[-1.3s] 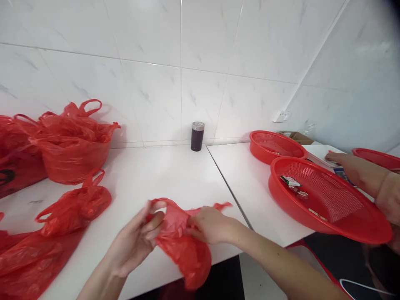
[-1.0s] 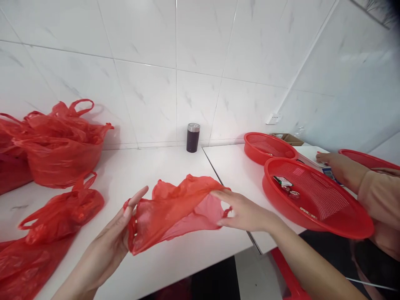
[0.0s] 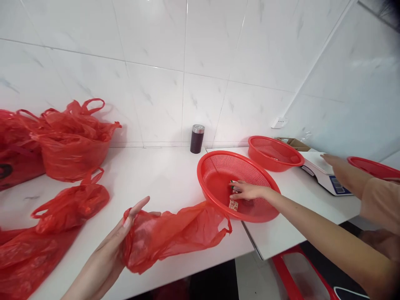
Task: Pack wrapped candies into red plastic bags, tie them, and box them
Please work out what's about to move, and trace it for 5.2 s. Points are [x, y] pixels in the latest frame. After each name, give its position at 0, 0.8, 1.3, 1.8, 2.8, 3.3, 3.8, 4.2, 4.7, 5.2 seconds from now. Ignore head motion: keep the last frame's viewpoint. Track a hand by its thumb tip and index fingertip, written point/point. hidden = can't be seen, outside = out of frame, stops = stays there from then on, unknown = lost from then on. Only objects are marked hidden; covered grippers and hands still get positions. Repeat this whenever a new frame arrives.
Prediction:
red plastic bag: [175, 235] [173, 231] [163, 219] [163, 220] [130, 223] [124, 229] [105, 225] [123, 236] [116, 229] [129, 233]
handful of wrapped candies with white packet: [235, 187] [229, 174] [175, 212] [174, 211] [174, 211] hidden hidden hidden hidden hidden
small red patterned candies: [233, 204] [233, 204] [233, 204] [214, 191] [138, 228] hidden hidden hidden hidden hidden
left hand: [133, 214]/[144, 201] [135, 209]/[142, 196] [148, 213]/[148, 194] [130, 232]/[132, 227] [87, 219]/[90, 211] [16, 200]/[25, 214] [141, 188]/[150, 169] [132, 167]/[129, 185] [128, 209]/[134, 212] [128, 202]/[147, 180]
right hand: [231, 198]/[229, 185] [227, 179]/[230, 177] [185, 219]/[168, 212] [222, 205]/[211, 179] [167, 233]/[158, 216] [181, 162]/[176, 166] [120, 166]/[104, 163] [139, 175]/[142, 177] [134, 179]/[122, 168] [143, 183]/[142, 192]

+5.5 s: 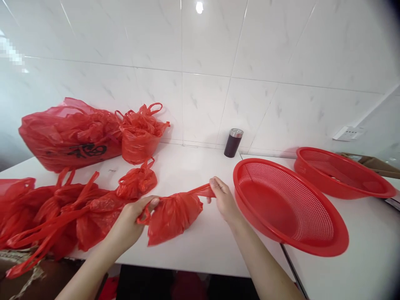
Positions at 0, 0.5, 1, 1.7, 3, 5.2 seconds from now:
red plastic bag: [175, 215] [171, 222] [173, 215] [172, 214] [179, 216] outside
left hand: [159, 203]/[166, 205] [157, 201]/[159, 208] [156, 206]/[159, 209] [160, 206]/[163, 201] [167, 202]/[175, 197] outside
right hand: [211, 179]/[212, 193] [180, 197]/[181, 202] [187, 191]/[188, 196] [190, 195]/[193, 192] [204, 184]/[200, 192] unknown

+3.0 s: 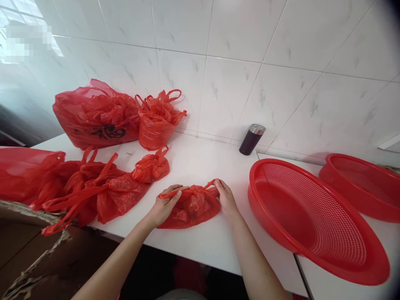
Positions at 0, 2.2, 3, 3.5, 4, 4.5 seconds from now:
red plastic bag: [189, 207] outside outside hidden hidden hidden
small tied red candy bag: [151, 167] [151, 167] [147, 169] outside outside outside
left hand: [180, 192]/[187, 188] outside [154, 162]/[153, 159] outside outside outside

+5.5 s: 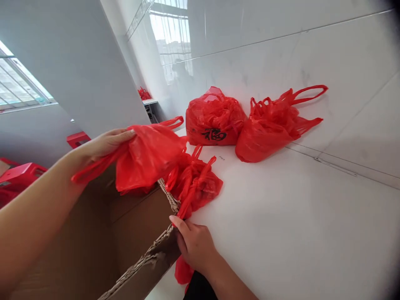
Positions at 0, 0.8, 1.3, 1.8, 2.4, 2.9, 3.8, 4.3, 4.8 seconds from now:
tied red candy bag: [147, 155] [143, 191] [142, 179] hidden hidden hidden hidden hidden hidden
tied red candy bag: [202, 187] [202, 187] [202, 187] [210, 175] [129, 209] hidden hidden hidden hidden
tied red candy bag: [188, 173] [188, 173] [188, 173] [188, 173] [188, 173] [188, 173] [186, 166] [128, 219] [150, 198]
left hand: [136, 130]/[141, 140] [145, 181]/[145, 181] [150, 138]/[151, 133] [201, 166]/[198, 167] [139, 198]/[138, 199] unknown

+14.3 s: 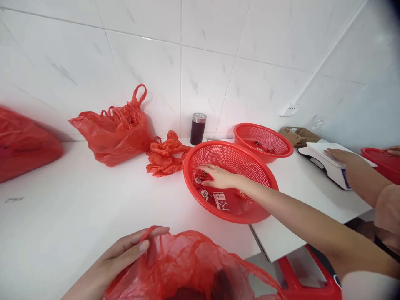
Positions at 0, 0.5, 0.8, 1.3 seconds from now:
thin red plastic bag: [188, 268] [219, 259] [227, 254] [215, 247]
left hand: [151, 236]/[164, 229] [198, 218]/[205, 219] [201, 199]/[207, 206] [198, 195]/[204, 200]
right hand: [201, 186]/[196, 167] [227, 196]/[227, 183] [219, 206]/[204, 177] [208, 203]/[197, 196]

